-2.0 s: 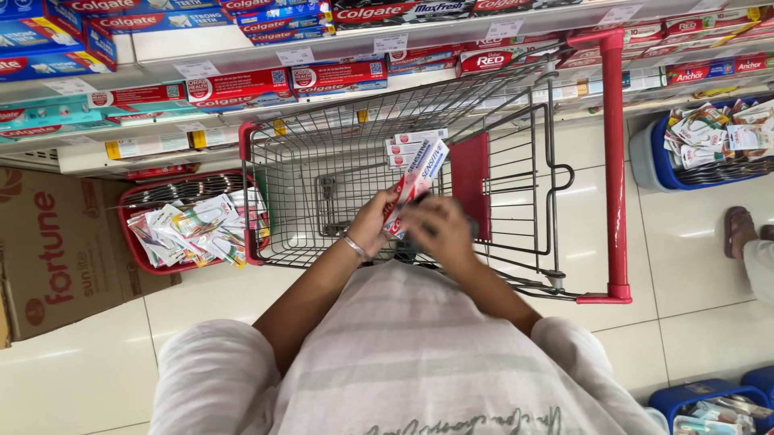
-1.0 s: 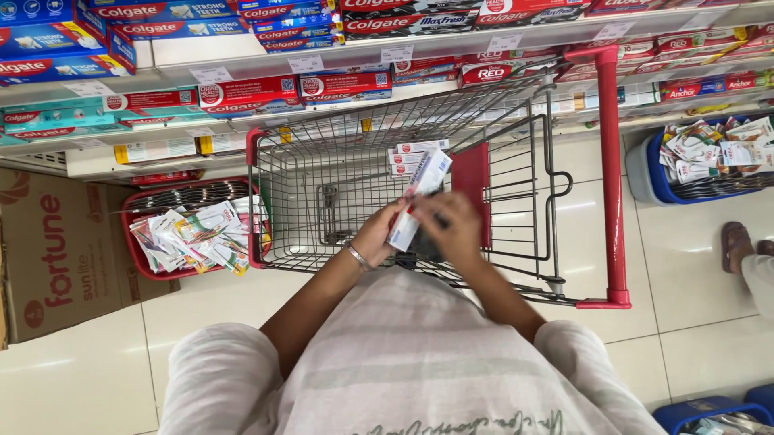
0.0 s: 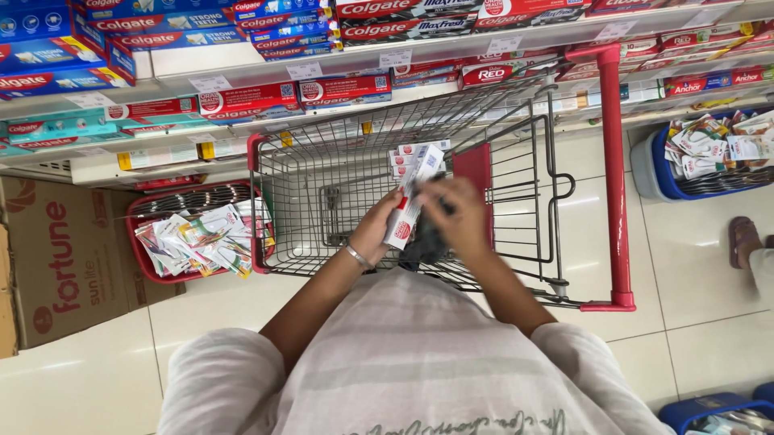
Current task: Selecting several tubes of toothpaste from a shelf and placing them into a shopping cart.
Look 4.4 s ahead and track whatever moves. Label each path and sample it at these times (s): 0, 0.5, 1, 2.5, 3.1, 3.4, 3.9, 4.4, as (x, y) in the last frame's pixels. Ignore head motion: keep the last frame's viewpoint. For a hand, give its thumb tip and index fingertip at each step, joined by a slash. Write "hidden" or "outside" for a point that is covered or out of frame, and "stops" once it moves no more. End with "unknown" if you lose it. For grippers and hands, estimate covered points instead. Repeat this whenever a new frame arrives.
white Colgate Sensitive toothpaste box: (414, 197) (417, 205) (415, 195) (415, 192) (422, 195) (422, 192) (515, 225) (532, 226)
dark plaid cloth: (432, 230) (468, 215) (428, 224) (458, 215) (429, 239) (462, 215) (571, 222) (552, 237)
left hand: (397, 194)/(412, 191) (403, 196)/(422, 207) (400, 198)/(417, 201) (401, 184)/(423, 198) (409, 192)/(425, 198) (407, 188)/(427, 198) (516, 244)/(524, 220) (529, 245)/(536, 224)
right hand: (423, 203)/(425, 187) (422, 210)/(423, 197) (410, 219)/(411, 202) (415, 228)/(413, 214) (413, 227)/(413, 211) (419, 221)/(420, 205) (578, 224)/(597, 202) (552, 242)/(557, 222)

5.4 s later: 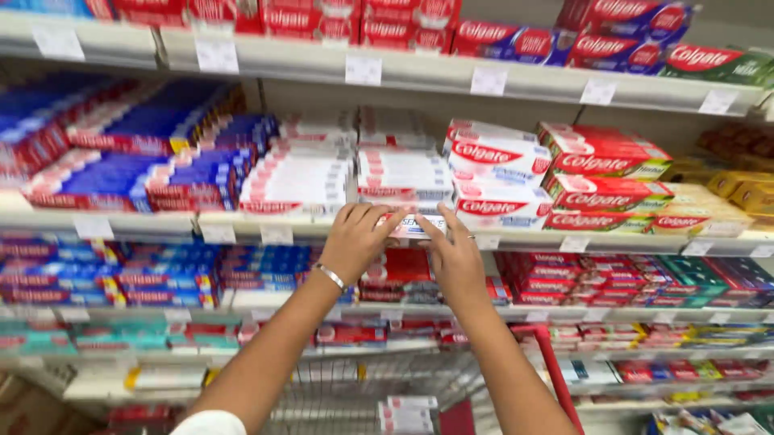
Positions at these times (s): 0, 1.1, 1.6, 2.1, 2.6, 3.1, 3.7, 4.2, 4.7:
white Colgate Sensitive toothpaste box: (411, 226) (408, 226) (401, 232) (396, 224) (391, 225) (392, 224) (393, 224) (392, 221) (393, 217)
left hand: (393, 242)/(408, 209) (416, 254)/(411, 201) (415, 226)/(406, 198) (383, 185)/(363, 182) (381, 194)/(359, 183) (378, 192)/(359, 184) (379, 194)/(368, 177) (377, 187)/(373, 182) (375, 178)/(373, 183)
right hand: (430, 247)/(420, 219) (445, 242)/(426, 214) (436, 244)/(424, 217) (437, 245)/(422, 213) (439, 247)/(420, 215) (428, 244)/(421, 215) (440, 244)/(422, 213) (442, 246)/(422, 212) (434, 240)/(422, 208)

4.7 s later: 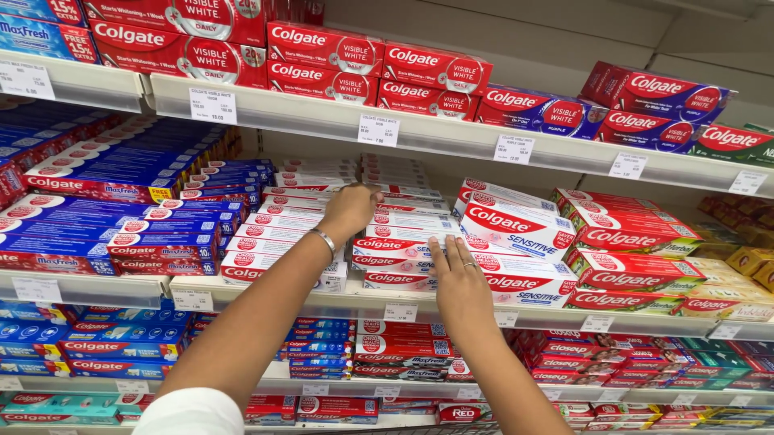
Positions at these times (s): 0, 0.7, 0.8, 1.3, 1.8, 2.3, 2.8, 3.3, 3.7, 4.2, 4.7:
left hand: (382, 195)/(378, 199) (382, 207)/(383, 190) (377, 202)/(376, 197) (386, 208)/(364, 206) (389, 210)/(374, 211) (389, 214)/(375, 209) (393, 209)/(375, 207) (391, 209)/(377, 191) (387, 208)/(378, 192) (384, 204)/(373, 187) (377, 211)/(363, 193)
right hand: (448, 276)/(437, 239) (439, 267)/(434, 235) (440, 266)/(433, 234) (437, 268)/(433, 236) (443, 270)/(432, 236) (452, 272)/(423, 236) (448, 267)/(423, 234) (427, 270)/(422, 235) (429, 264)/(423, 235) (434, 262)/(426, 234) (439, 263)/(436, 232)

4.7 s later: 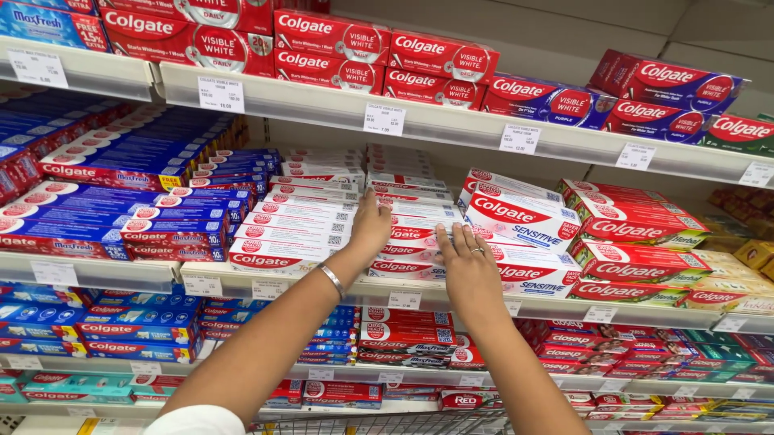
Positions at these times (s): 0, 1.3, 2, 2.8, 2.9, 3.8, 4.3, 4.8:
white Colgate Sensitive toothpaste box: hidden (403, 422) (394, 414) outside outside outside outside outside
left hand: (384, 206)/(371, 189) outside/(367, 431) (372, 409)/(359, 412) outside outside outside outside outside
right hand: (446, 256)/(442, 226) outside/(432, 432) (414, 410)/(421, 410) outside outside outside outside outside

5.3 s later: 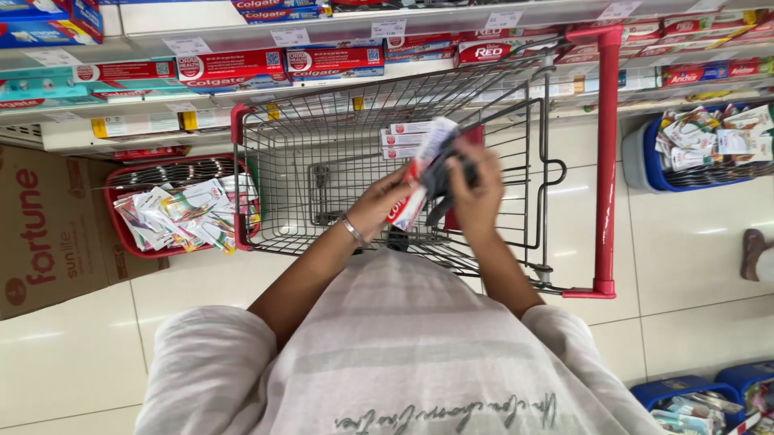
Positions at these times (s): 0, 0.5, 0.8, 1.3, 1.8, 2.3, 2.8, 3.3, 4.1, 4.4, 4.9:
white Colgate Sensitive toothpaste box: (422, 174) (419, 163) (413, 187) (413, 184) (408, 166) (404, 172) (409, 156) (440, 181) (495, 216) (452, 191) (417, 18)
dark plaid cloth: (445, 179) (423, 194) (450, 172) (440, 174) (430, 176) (408, 201) (401, 208) (470, 191) (495, 228) (485, 217) hidden
left hand: (414, 182)/(423, 165) (398, 159)/(419, 161) (413, 183)/(425, 186) (402, 164)/(425, 178) (392, 158)/(416, 167) (398, 168)/(415, 168) (393, 153)/(417, 164) (449, 191)/(454, 165) (500, 221)/(507, 213) (456, 203)/(456, 185) (395, 63)/outside
right hand: (450, 165)/(457, 148) (436, 166)/(430, 148) (461, 145)/(467, 124) (444, 148)/(442, 129) (430, 166)/(430, 149) (409, 182)/(409, 172) (404, 204)/(400, 186) (492, 178)/(501, 175) (538, 223)/(537, 220) (537, 202)/(553, 196) (450, 58)/outside

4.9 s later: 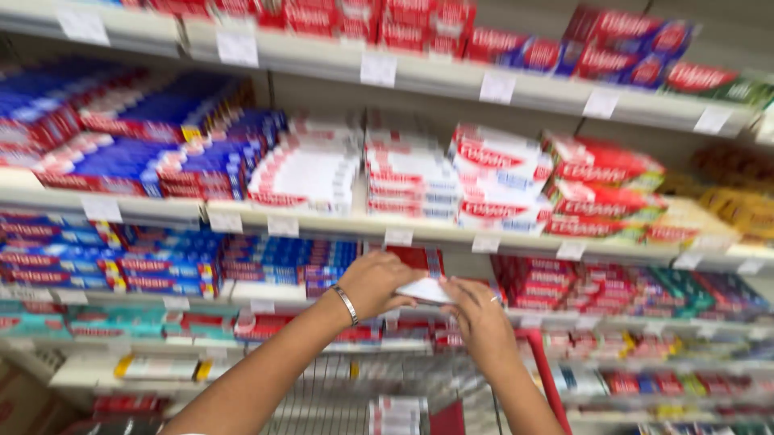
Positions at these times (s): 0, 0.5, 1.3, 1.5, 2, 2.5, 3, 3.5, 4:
white Colgate Sensitive toothpaste box: (426, 289) (415, 164) (407, 179) hidden hidden hidden hidden hidden hidden
white Colgate Sensitive toothpaste box: (399, 390) (399, 390) (399, 390) (399, 390) (399, 390) (400, 365) (399, 432) outside outside
left hand: (414, 308)/(422, 277) (413, 184)/(416, 156) (422, 305)/(422, 285) (416, 353)/(418, 341) (373, 383)/(365, 370) (378, 366)/(371, 365) (368, 421)/outside outside outside
right hand: (444, 309)/(443, 281) (440, 180)/(435, 161) (451, 275)/(448, 264) (442, 337)/(439, 330) (418, 379)/(419, 371) (421, 371)/(423, 372) outside/(432, 416) outside outside

